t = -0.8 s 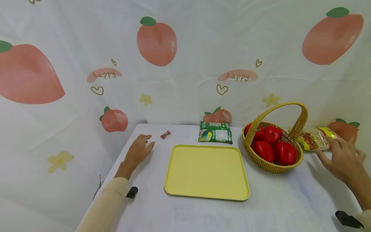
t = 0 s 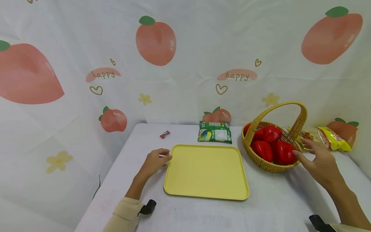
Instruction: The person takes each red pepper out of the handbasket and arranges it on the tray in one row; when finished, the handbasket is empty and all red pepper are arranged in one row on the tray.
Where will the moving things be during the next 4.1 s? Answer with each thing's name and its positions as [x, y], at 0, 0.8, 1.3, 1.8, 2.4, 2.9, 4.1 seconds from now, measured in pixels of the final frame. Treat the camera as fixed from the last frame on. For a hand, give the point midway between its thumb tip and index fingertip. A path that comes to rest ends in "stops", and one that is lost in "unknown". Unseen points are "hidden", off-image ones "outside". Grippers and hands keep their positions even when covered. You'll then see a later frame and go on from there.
right hand: [297, 147] [272, 141] [263, 140] [259, 142] [256, 146] [257, 148] [265, 145]

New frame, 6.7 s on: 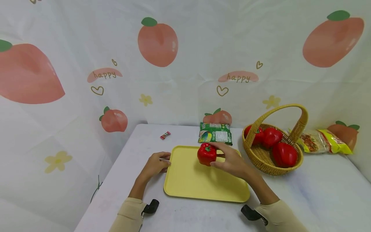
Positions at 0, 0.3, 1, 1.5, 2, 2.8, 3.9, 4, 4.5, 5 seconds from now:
red bell pepper: [207, 154] [199, 153] [192, 152] stops
right hand: [207, 154] [200, 153] [193, 151] [191, 151] [191, 151] [196, 150] [241, 153] [245, 152] [260, 147] [278, 143]

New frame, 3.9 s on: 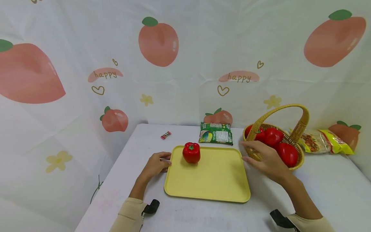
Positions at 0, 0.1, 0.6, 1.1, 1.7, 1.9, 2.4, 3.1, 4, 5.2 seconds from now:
red bell pepper: [287, 155] [287, 155] [287, 155] [287, 155] [285, 155] [285, 155] [282, 155] [281, 155] [283, 154] [284, 145]
right hand: [242, 153] [246, 152] [261, 147] [279, 143] [283, 144] [283, 144] [278, 146] [278, 149] [283, 148] [289, 144]

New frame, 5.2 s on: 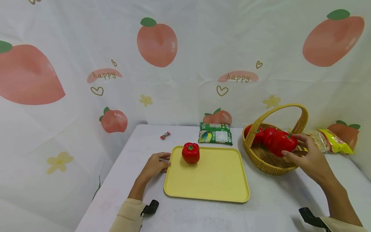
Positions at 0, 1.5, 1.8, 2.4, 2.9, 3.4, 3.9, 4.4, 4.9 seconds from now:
red bell pepper: [283, 144] [230, 148] [225, 149] [220, 152] stops
right hand: [289, 144] [230, 149] [226, 149] [222, 152] [220, 152] [220, 152] [219, 153] [220, 153] [233, 154]

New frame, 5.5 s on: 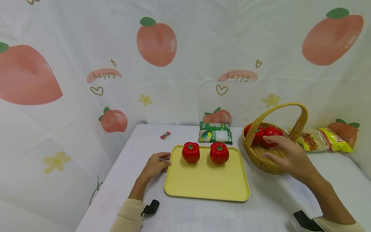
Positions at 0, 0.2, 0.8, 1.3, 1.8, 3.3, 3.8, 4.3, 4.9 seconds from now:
red bell pepper: [253, 134] [253, 134] [253, 134] [253, 134] [253, 134] [254, 133] [255, 131] [264, 133] [271, 141]
right hand: [264, 150] [270, 143] [269, 129] [264, 126] [260, 128] [255, 133] [257, 131] [266, 129] [275, 139]

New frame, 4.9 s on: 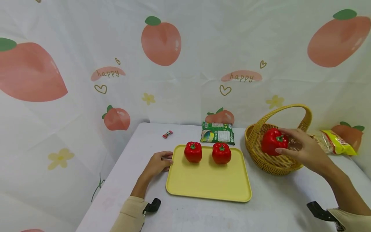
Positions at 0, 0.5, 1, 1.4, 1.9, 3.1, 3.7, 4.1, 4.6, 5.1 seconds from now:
red bell pepper: [274, 142] [252, 157] [222, 168] [208, 171] [196, 174] [194, 176] stops
right hand: [278, 141] [254, 156] [222, 167] [206, 171] [195, 173] [192, 177] [194, 176] [193, 177] [194, 176] [204, 167]

